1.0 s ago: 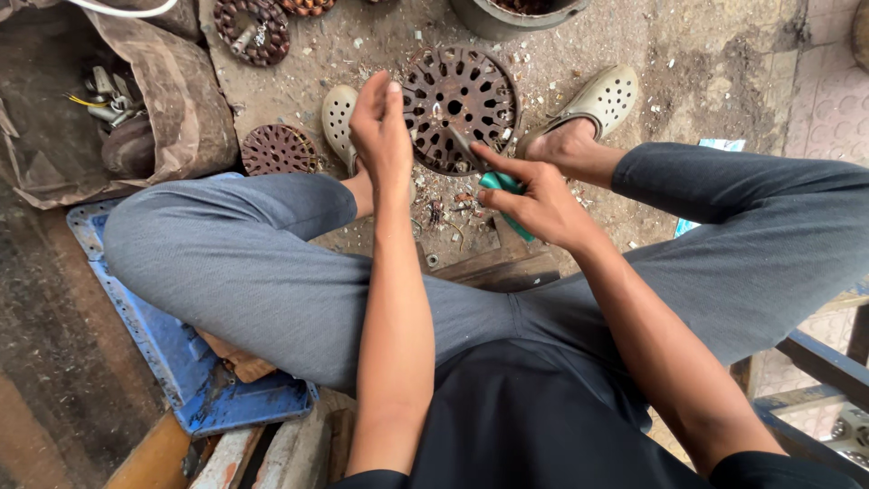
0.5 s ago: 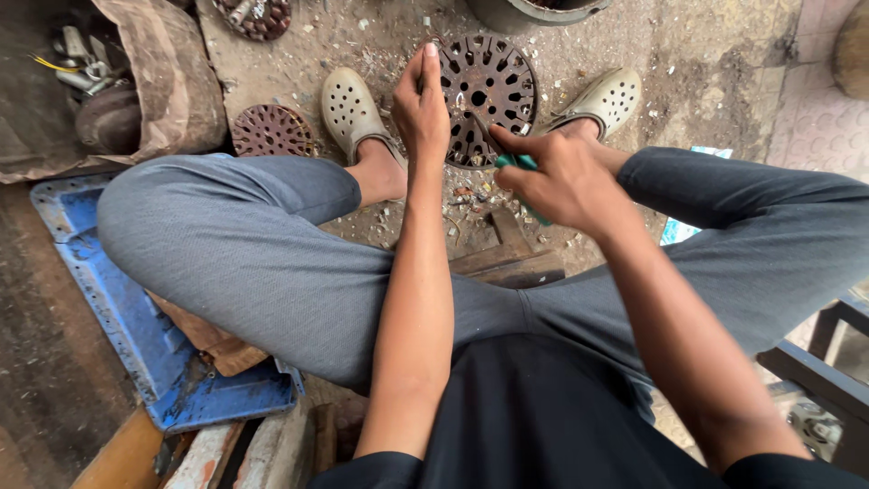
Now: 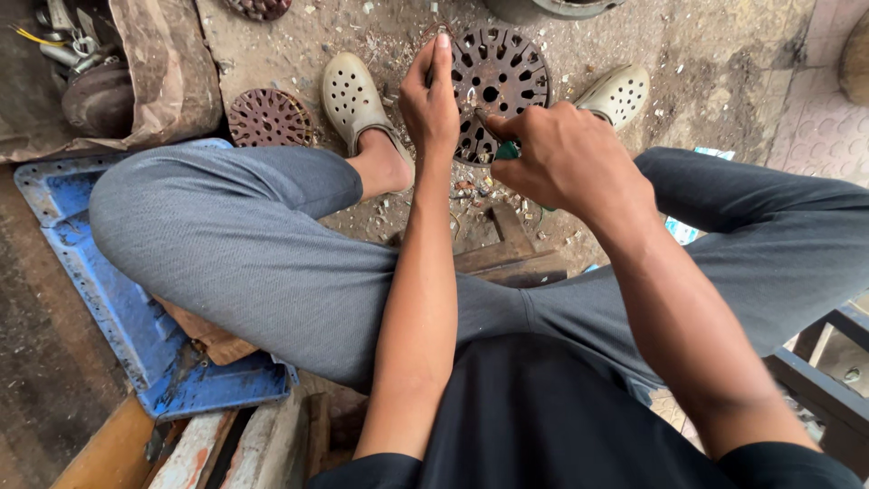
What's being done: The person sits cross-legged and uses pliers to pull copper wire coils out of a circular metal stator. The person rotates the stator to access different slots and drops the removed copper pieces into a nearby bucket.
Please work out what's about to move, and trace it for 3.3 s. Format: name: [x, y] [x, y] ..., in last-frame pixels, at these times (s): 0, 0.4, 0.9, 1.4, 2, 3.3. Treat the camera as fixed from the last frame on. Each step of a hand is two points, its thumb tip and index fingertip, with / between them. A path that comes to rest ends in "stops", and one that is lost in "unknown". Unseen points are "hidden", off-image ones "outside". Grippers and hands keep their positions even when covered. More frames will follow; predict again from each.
green-handled pliers: [505, 147] [547, 163] [595, 167] [594, 172] [597, 172] [546, 117]
left hand: [440, 42]/[447, 43] [432, 35]/[445, 59] [465, 104]/[458, 97] [439, 90]/[439, 89] [393, 61]/[392, 53] outside
right hand: [506, 164]/[489, 117] [532, 172]/[549, 112] [584, 181]/[613, 125] [582, 186]/[614, 130] [582, 185]/[615, 131] [519, 167]/[570, 96]

